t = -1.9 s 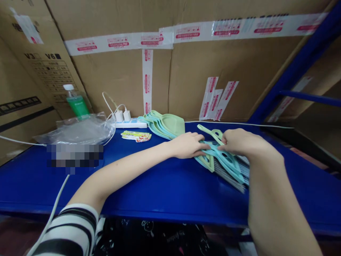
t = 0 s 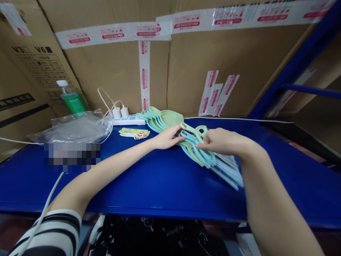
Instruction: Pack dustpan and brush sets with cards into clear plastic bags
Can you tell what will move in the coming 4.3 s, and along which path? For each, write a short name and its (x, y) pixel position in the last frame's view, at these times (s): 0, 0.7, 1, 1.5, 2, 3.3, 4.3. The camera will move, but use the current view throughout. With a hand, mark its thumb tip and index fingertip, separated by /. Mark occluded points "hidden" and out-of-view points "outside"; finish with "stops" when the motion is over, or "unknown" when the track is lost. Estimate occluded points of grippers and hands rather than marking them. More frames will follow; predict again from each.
stack of blue and green hand brushes: (211, 157) (202, 156) (205, 154) (205, 153) (208, 153) (202, 155) (202, 155)
green brush with grey bristles: (202, 135) (195, 137) (198, 137) (200, 137) (202, 136) (195, 138) (193, 138)
left hand: (184, 139)/(186, 134) (178, 144)/(178, 134) (182, 146)/(184, 140) (174, 151)/(178, 139) (176, 154)/(176, 142) (178, 149)/(178, 143) (177, 147)/(174, 143)
right hand: (196, 146)/(211, 151) (188, 152)/(198, 153) (199, 152)/(203, 152) (204, 152)/(204, 148) (208, 150)/(206, 147) (194, 151)/(202, 154) (188, 149)/(204, 155)

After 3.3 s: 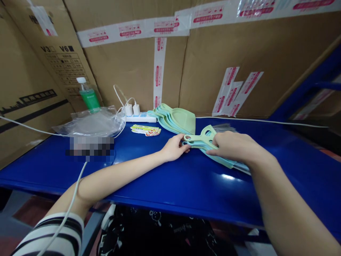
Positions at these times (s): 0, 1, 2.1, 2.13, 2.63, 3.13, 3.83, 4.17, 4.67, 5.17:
left hand: (191, 147)/(191, 142) (190, 145)/(186, 141) (189, 149)/(187, 142) (189, 149)/(187, 142) (191, 150)/(188, 144) (189, 148)/(188, 145) (188, 147)/(188, 143) (190, 148)/(189, 143) (189, 147)/(190, 143) (188, 155)/(187, 143)
right hand: (208, 150)/(217, 154) (203, 148)/(221, 155) (211, 152)/(212, 150) stops

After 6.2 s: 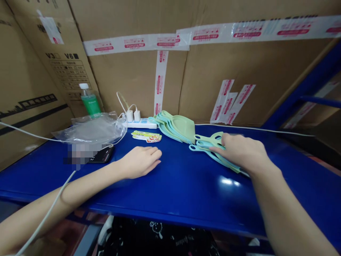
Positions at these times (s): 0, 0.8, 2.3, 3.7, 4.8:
green brush with grey bristles: (218, 139) (211, 142) (217, 143) (219, 144) (220, 143)
left hand: (159, 163)/(156, 164) (153, 171)/(142, 174) stops
right hand: (208, 143)/(218, 145) (187, 141)/(190, 136) (188, 150)/(191, 151) (192, 149)/(192, 148) (190, 146)/(191, 147)

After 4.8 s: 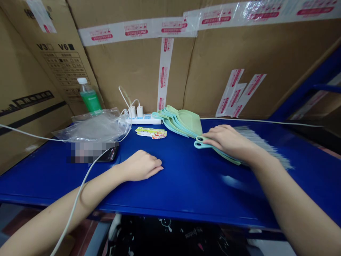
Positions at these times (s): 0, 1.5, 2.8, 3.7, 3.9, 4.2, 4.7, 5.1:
green brush with grey bristles: (232, 137) (230, 138) (234, 139) (232, 140) (229, 135) (224, 133) stops
right hand: (200, 140)/(199, 142) (201, 143)/(195, 133) (214, 146)/(212, 128) (215, 141)/(208, 138) (215, 134)/(207, 132) (199, 142)/(195, 144) (194, 144)/(187, 139) (197, 142)/(188, 137)

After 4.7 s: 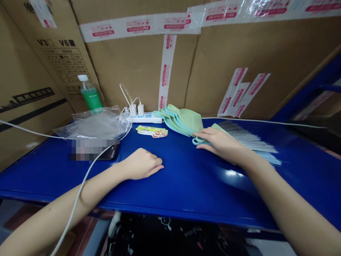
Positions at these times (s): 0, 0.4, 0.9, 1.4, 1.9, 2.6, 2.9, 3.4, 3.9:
stack of blue and green hand brushes: (235, 147) (234, 147) (234, 151) (233, 148) (231, 149) stops

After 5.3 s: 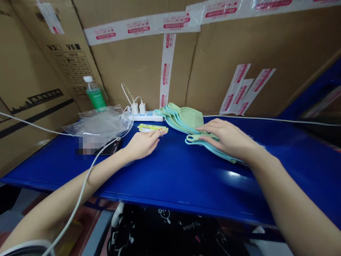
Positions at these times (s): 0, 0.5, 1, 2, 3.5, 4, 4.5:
green brush with grey bristles: (217, 137) (223, 133) (230, 120) (228, 145) (174, 154) (174, 164) (174, 166)
green plastic dustpan: (190, 116) (191, 115) (190, 108) (154, 144) (173, 170) (174, 172) (176, 173)
left hand: (156, 139)/(160, 137) (183, 122)/(189, 120) (186, 118)/(186, 120) (146, 157)/(153, 159) (147, 140)/(151, 147) (148, 143)/(151, 150) (150, 148)/(153, 150)
right hand: (197, 136)/(193, 134) (198, 137)/(199, 138) (209, 127)/(203, 126) (201, 144)/(196, 148) (153, 157)/(149, 156) (160, 167)/(149, 152) (157, 170)/(148, 153)

